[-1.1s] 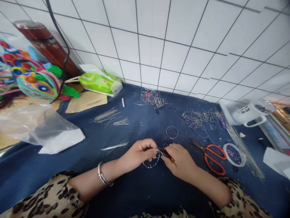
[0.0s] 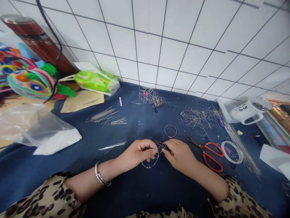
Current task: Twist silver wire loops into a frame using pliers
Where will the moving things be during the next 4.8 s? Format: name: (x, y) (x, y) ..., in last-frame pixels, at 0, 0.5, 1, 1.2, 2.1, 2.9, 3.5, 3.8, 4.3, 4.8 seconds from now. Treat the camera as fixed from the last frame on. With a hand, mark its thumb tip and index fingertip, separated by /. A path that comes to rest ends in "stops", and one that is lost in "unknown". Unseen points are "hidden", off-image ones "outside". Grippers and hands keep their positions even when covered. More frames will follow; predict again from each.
yellow-handled pliers: (168, 149) (174, 147) (167, 148) (167, 149) (167, 138) (166, 129) (166, 130) stops
silver wire loop frame: (150, 156) (148, 146) (150, 150) (150, 150) (151, 142) (150, 132) stops
left hand: (157, 150)/(156, 153) (152, 140)/(153, 142) (154, 144)/(155, 147) (155, 145)/(155, 147) (156, 135)/(156, 137) (155, 126)/(156, 127) (155, 128)/(155, 131) stops
right hand: (165, 150)/(165, 150) (172, 148)/(172, 148) (167, 151)/(168, 151) (166, 151)/(167, 151) (167, 140)/(169, 142) (167, 130)/(167, 131) (165, 131)/(166, 132) (165, 132)/(167, 132) (166, 132)/(168, 133) (164, 134)/(169, 138)

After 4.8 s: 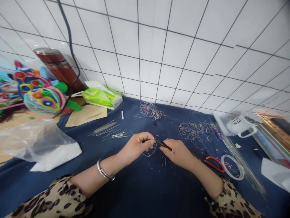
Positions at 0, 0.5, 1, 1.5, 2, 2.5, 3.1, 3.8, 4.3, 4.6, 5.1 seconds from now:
yellow-handled pliers: (165, 145) (168, 143) (165, 151) (167, 149) (173, 143) (171, 145) (170, 144) (170, 142) (166, 145) (165, 145) (168, 143)
silver wire loop frame: (149, 147) (151, 145) (152, 151) (153, 152) (155, 151) (157, 153) (158, 154) (155, 155) (154, 151) (154, 150) (157, 148)
left hand: (155, 141)/(154, 144) (155, 140)/(156, 140) (157, 144)/(157, 146) (157, 145)/(157, 147) (157, 144)/(159, 148) (158, 144)/(160, 150) (161, 147)/(165, 149) (159, 145)/(160, 149) (156, 141)/(157, 144) (156, 141)/(157, 144) (155, 139)/(155, 143)
right hand: (163, 147)/(167, 152) (164, 144)/(168, 148) (156, 156)/(160, 148) (162, 151)/(162, 149) (166, 145)/(166, 146) (166, 145)/(166, 148) (166, 145)/(168, 148) (164, 144)/(164, 145) (160, 149)/(162, 149) (160, 149)/(162, 150) (163, 145)/(162, 143)

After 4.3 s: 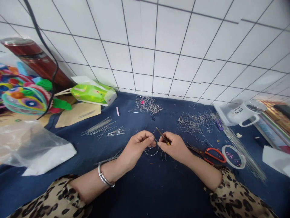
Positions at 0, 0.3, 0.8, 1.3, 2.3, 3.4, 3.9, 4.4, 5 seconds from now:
silver wire loop frame: (152, 147) (153, 146) (155, 143) (156, 144) (156, 146) (157, 146) stops
right hand: (159, 144)/(161, 144) (159, 145)/(161, 145) (161, 140)/(161, 138) (162, 141)/(161, 141) (160, 142)/(158, 140) (161, 142)/(160, 140) (161, 142)/(162, 142) stops

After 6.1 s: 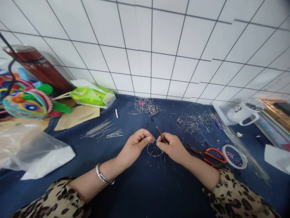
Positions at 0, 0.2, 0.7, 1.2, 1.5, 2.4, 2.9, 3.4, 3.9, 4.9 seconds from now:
yellow-handled pliers: (164, 139) (164, 138) (164, 152) (172, 146) (165, 147) (168, 140) stops
silver wire loop frame: (155, 148) (154, 146) (149, 140) (148, 154) (153, 155) (154, 157) (155, 159) (156, 154) stops
left hand: (152, 137)/(152, 139) (150, 135)/(151, 138) (146, 132)/(147, 135) (150, 139)/(151, 143) (154, 146)/(155, 149) (158, 149)/(158, 150) (158, 152)/(158, 152) (159, 155)/(158, 152) (158, 152)/(156, 152) (158, 150)/(156, 150)
right hand: (158, 143)/(159, 144) (159, 140)/(159, 143) (162, 152)/(159, 152) (167, 147)/(166, 147) (157, 153)/(157, 148) (162, 144)/(162, 145) stops

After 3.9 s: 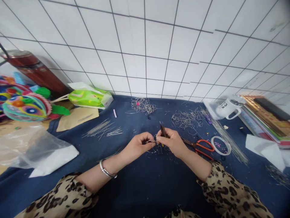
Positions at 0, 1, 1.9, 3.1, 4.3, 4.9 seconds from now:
yellow-handled pliers: (164, 133) (164, 133) (164, 133) (182, 159) (161, 153) (160, 151)
silver wire loop frame: (153, 146) (153, 146) (152, 147) (148, 158) (145, 156) (145, 159)
left hand: (155, 144)/(154, 144) (155, 142)/(153, 142) (155, 142)/(156, 143) (151, 149)/(154, 147) (146, 151)/(148, 153) (148, 151)/(148, 154)
right hand: (159, 138)/(158, 139) (159, 138)/(158, 139) (159, 137)/(158, 138) (183, 150)/(174, 155) (158, 156)/(159, 150) (160, 155)/(161, 146)

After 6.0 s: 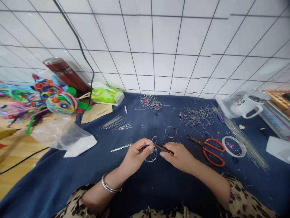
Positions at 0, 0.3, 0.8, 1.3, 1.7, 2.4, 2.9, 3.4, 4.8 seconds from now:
yellow-handled pliers: (166, 150) (166, 147) (169, 140) (168, 141) (169, 144) stops
silver wire loop frame: (150, 151) (150, 149) (154, 142) (153, 144) (153, 143) (153, 146) stops
left hand: (153, 146)/(154, 148) (153, 143)/(153, 145) (156, 136)/(156, 139) (156, 137)/(155, 140) (156, 139)/(156, 140) (157, 140)/(156, 143) (156, 140)/(154, 143) stops
right hand: (162, 153)/(168, 157) (164, 150)/(167, 149) (169, 141)/(171, 139) (168, 143)/(170, 143) (165, 147)/(170, 151) (165, 148)/(171, 152) (167, 147)/(170, 146) (168, 146)/(170, 145) (168, 145)/(170, 142)

